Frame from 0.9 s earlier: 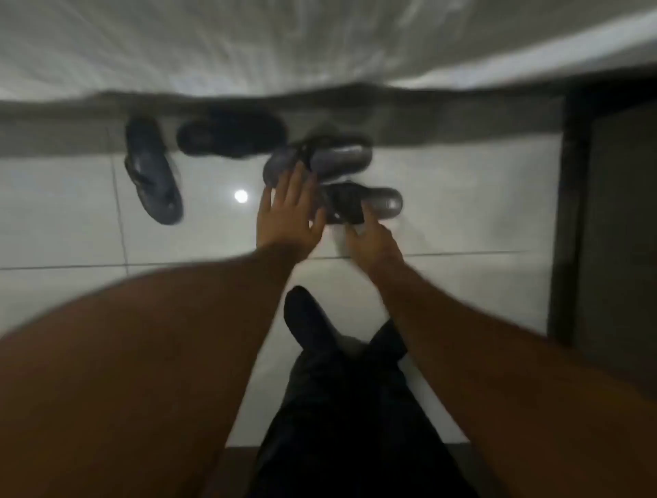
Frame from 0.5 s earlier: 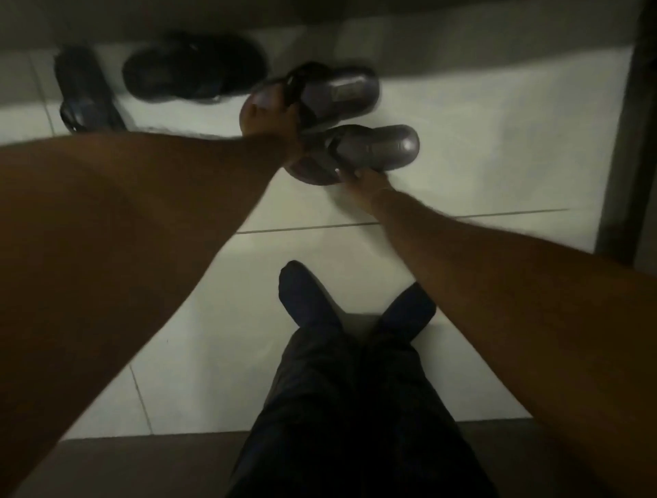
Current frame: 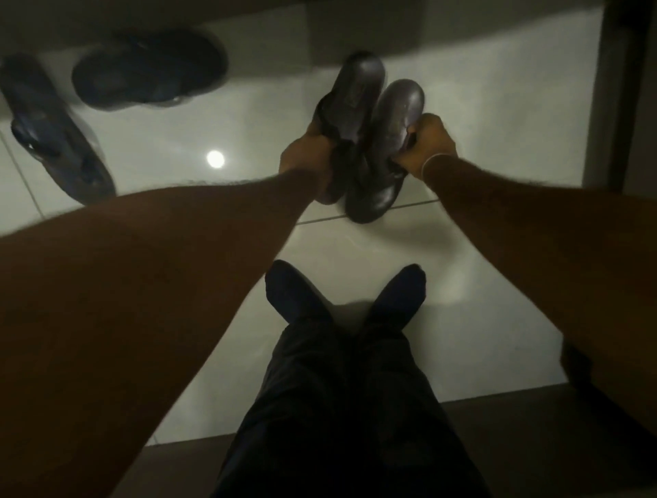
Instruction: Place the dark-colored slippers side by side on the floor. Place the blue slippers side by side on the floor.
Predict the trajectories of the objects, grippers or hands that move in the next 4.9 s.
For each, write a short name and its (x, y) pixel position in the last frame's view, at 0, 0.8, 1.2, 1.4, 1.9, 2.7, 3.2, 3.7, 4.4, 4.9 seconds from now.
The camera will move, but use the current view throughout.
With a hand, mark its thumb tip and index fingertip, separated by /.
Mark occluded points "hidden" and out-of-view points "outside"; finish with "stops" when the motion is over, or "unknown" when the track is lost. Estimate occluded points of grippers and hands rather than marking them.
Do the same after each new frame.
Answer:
dark brown flip-flop slipper: (344, 123) (372, 132) (376, 130) (378, 129) (368, 120) stops
dark brown flip-flop slipper: (385, 150) (421, 127) (424, 124) (426, 122) (417, 111) stops
blue flip-flop slipper: (53, 133) (53, 133) (53, 133) (53, 133) (53, 133) (53, 133) (62, 158) (77, 188) (78, 196) (80, 193)
blue flip-flop slipper: (150, 70) (150, 70) (150, 70) (150, 70) (150, 70) (150, 70) (134, 95) (120, 169) (122, 187) (118, 181)
left hand: (337, 150)/(324, 139) (375, 175)/(377, 157) (380, 182)/(384, 156) (386, 178)/(386, 155) (359, 188)/(360, 141) (51, 170)/outside (71, 202)/(58, 176) (83, 233)/(55, 194) (83, 238)/(55, 201) (100, 243)/(59, 202)
right hand: (388, 153)/(412, 131) (408, 149)/(430, 95) (420, 149)/(438, 92) (424, 148)/(441, 90) (439, 128)/(462, 87) (175, 116)/(173, 65) (150, 111)/(144, 77) (110, 202)/(125, 193) (112, 217)/(124, 206) (108, 214)/(119, 199)

